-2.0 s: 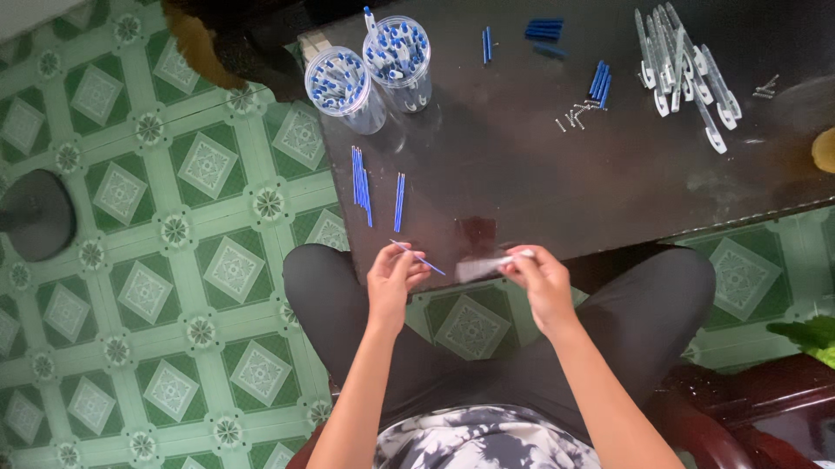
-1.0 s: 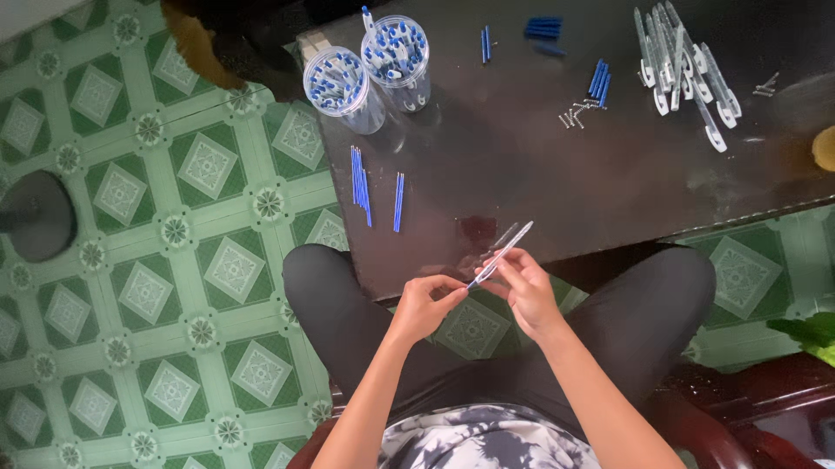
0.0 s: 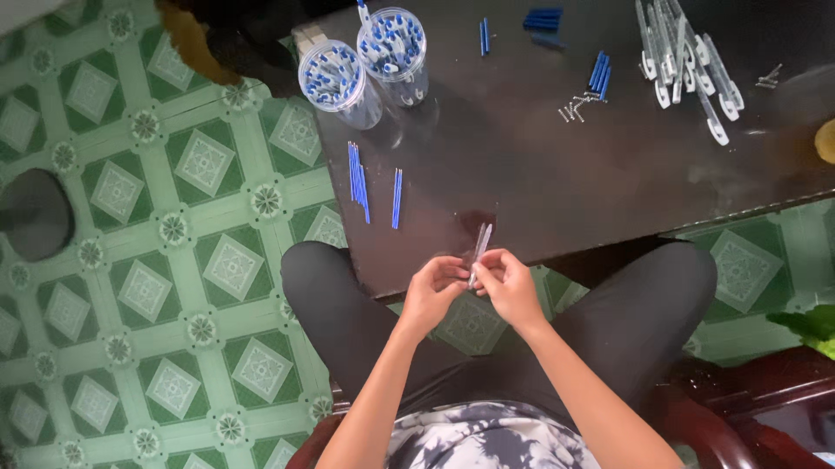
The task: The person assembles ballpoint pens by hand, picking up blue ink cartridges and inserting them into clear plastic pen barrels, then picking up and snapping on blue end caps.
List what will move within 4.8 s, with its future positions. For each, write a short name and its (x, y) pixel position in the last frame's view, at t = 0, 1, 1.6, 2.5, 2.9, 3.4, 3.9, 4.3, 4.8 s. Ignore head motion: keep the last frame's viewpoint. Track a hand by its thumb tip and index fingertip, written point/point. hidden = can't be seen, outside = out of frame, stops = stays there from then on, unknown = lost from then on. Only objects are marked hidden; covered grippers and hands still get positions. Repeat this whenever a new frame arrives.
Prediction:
clear pen barrel: (480, 257) (497, 248) (502, 250) (518, 246) (515, 247) (501, 251) (506, 249) (502, 250) (469, 284)
blue ink cartridge: (471, 279) (472, 281) (468, 281) (466, 279) (465, 278) (470, 283) (474, 277) (480, 277) (478, 320)
left hand: (464, 286)/(462, 260) (473, 287)/(470, 279) (470, 276)/(467, 267) (392, 191)/(390, 193) (458, 285)/(463, 278) (472, 285)/(470, 273) (466, 289)/(465, 282) (470, 290)/(468, 285) (457, 269)/(464, 275)
right hand: (474, 266)/(478, 260) (493, 253)/(494, 250) (501, 252)/(497, 244) (517, 250)/(513, 242) (513, 249)/(509, 241) (496, 255)/(496, 246) (503, 251)/(503, 243) (498, 253)/(497, 245) (466, 281)/(463, 278)

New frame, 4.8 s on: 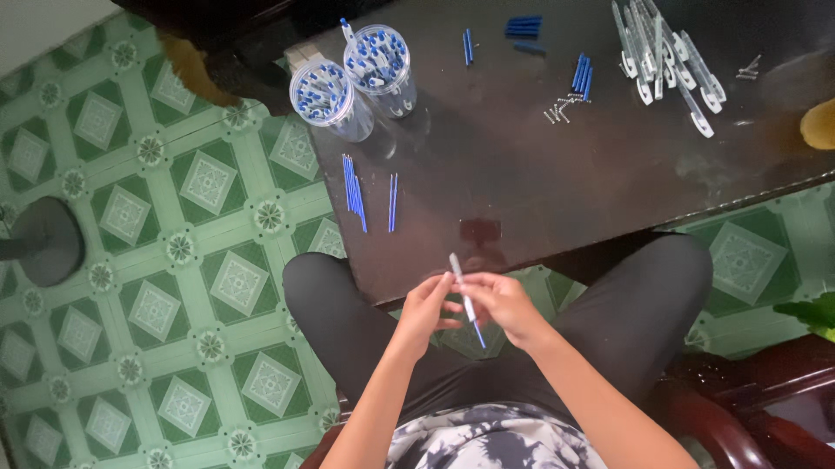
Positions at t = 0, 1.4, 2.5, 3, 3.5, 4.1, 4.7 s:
clear pen barrel: (463, 288) (415, 268) (419, 267) (433, 270) (436, 273) (419, 269) (415, 268)
left hand: (450, 273)/(458, 279) (405, 266)/(400, 259) (412, 263)/(404, 254) (430, 269)/(424, 253) (431, 274)/(425, 254) (415, 268)/(408, 249) (409, 266)/(401, 248)
right hand: (460, 285)/(458, 282) (479, 293)/(479, 288) (479, 293)/(479, 292) (474, 293)/(471, 294) stops

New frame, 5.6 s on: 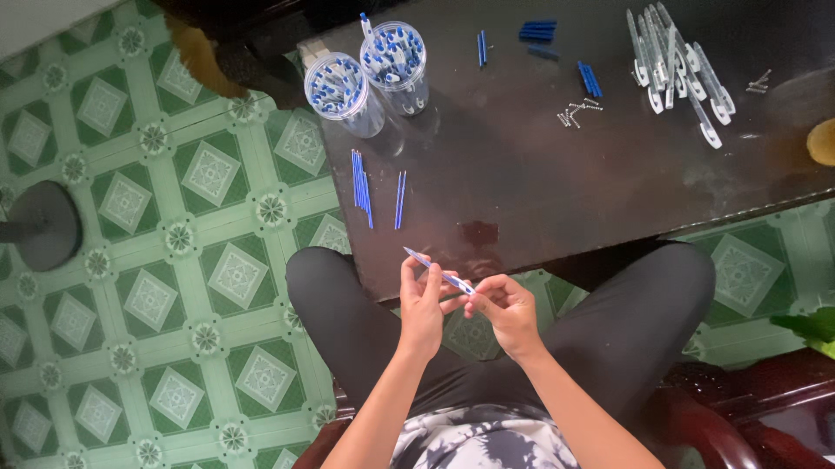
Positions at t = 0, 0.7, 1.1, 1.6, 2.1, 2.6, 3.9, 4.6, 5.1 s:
clear pen barrel: (438, 271) (442, 264) (347, 149) (350, 85) hidden hidden hidden hidden hidden
clear pen barrel: (702, 119) (702, 119) (702, 119) (702, 119) (742, 161) (638, 149) (507, 240) (504, 244) (491, 236)
blue ink cartridge: (397, 199) (397, 199) (397, 199) (397, 199) (397, 199) (399, 202) (451, 245) stops
small metal spring: hidden hidden hidden hidden hidden hidden (479, 222) (472, 228) (464, 235)
left hand: (433, 266)/(427, 256) (451, 271)/(450, 257) (340, 169)/(327, 144) (343, 85)/(338, 89) (409, 185)/(401, 190) (400, 204)/(395, 212) (447, 254)/(448, 255) (447, 254)/(450, 254) (453, 254)/(458, 239)
right hand: (466, 295)/(474, 288) (464, 295)/(473, 289) (513, 285)/(508, 284) (687, 161)/(685, 167) (737, 183)/(748, 181) (632, 154)/(628, 143) (484, 221)/(484, 211) (480, 223)/(480, 218) (458, 240)/(460, 234)

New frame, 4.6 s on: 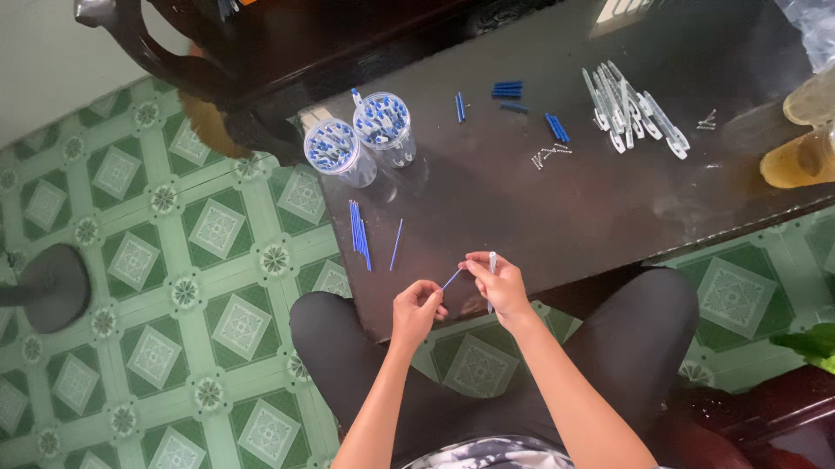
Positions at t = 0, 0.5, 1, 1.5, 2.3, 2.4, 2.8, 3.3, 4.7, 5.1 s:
clear pen barrel: (492, 280) (479, 274) (512, 281) (489, 266) (481, 279) (480, 280) (454, 281) (408, 277) (407, 285) (410, 286)
blue ink cartridge: (446, 284) (445, 286) (442, 284) (454, 294) (460, 311) (462, 310) (459, 316) (428, 305) hidden hidden
blue end cap: hidden hidden hidden hidden hidden hidden hidden (560, 127) (454, 312) (454, 316)
left hand: (439, 293)/(442, 293) (444, 292)/(448, 278) (442, 293)/(445, 284) (455, 302)/(459, 295) (461, 314)/(466, 309) (461, 317)/(462, 302) (458, 304)/(457, 291) (421, 292)/(419, 285) stops
right hand: (467, 262)/(468, 257) (448, 279)/(450, 273) (511, 252)/(496, 253) (488, 276)/(490, 263) (477, 285)/(476, 274) (475, 284)/(476, 274) (450, 292)/(456, 283) (561, 127)/(568, 126) (458, 323)/(454, 315) (462, 326)/(457, 318)

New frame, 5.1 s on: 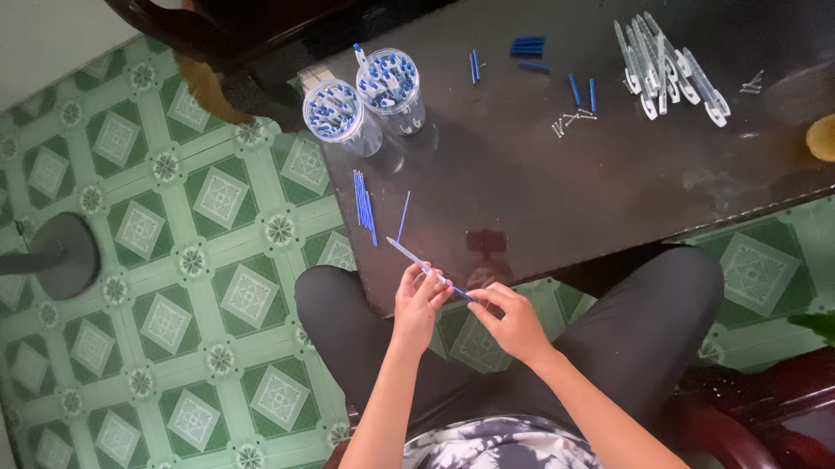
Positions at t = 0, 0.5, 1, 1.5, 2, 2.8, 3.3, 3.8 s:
clear pen barrel: (417, 262) (443, 267) (423, 253) (312, 130) hidden hidden hidden hidden
blue end cap: (463, 294) (466, 292) (447, 285) (304, 133) hidden hidden hidden hidden
blue ink cartridge: (403, 218) (403, 218) (403, 218) (403, 218) (403, 218) (447, 254) (449, 267) (449, 267)
clear pen barrel: hidden hidden hidden hidden (663, 87) (638, 168) (590, 145) (588, 151)
left hand: (433, 271)/(429, 263) (459, 281)/(455, 273) (439, 272)/(436, 262) (319, 130)/(319, 127) (397, 190)/(391, 191) (445, 251)/(448, 255) (449, 265)/(452, 263) (449, 266)/(453, 264)
right hand: (471, 305)/(467, 297) (462, 296)/(467, 290) (464, 299)/(465, 296) (546, 243)/(541, 249) (668, 106)/(667, 112) (646, 142)/(631, 131) (556, 131)/(563, 132) (561, 134)/(561, 136)

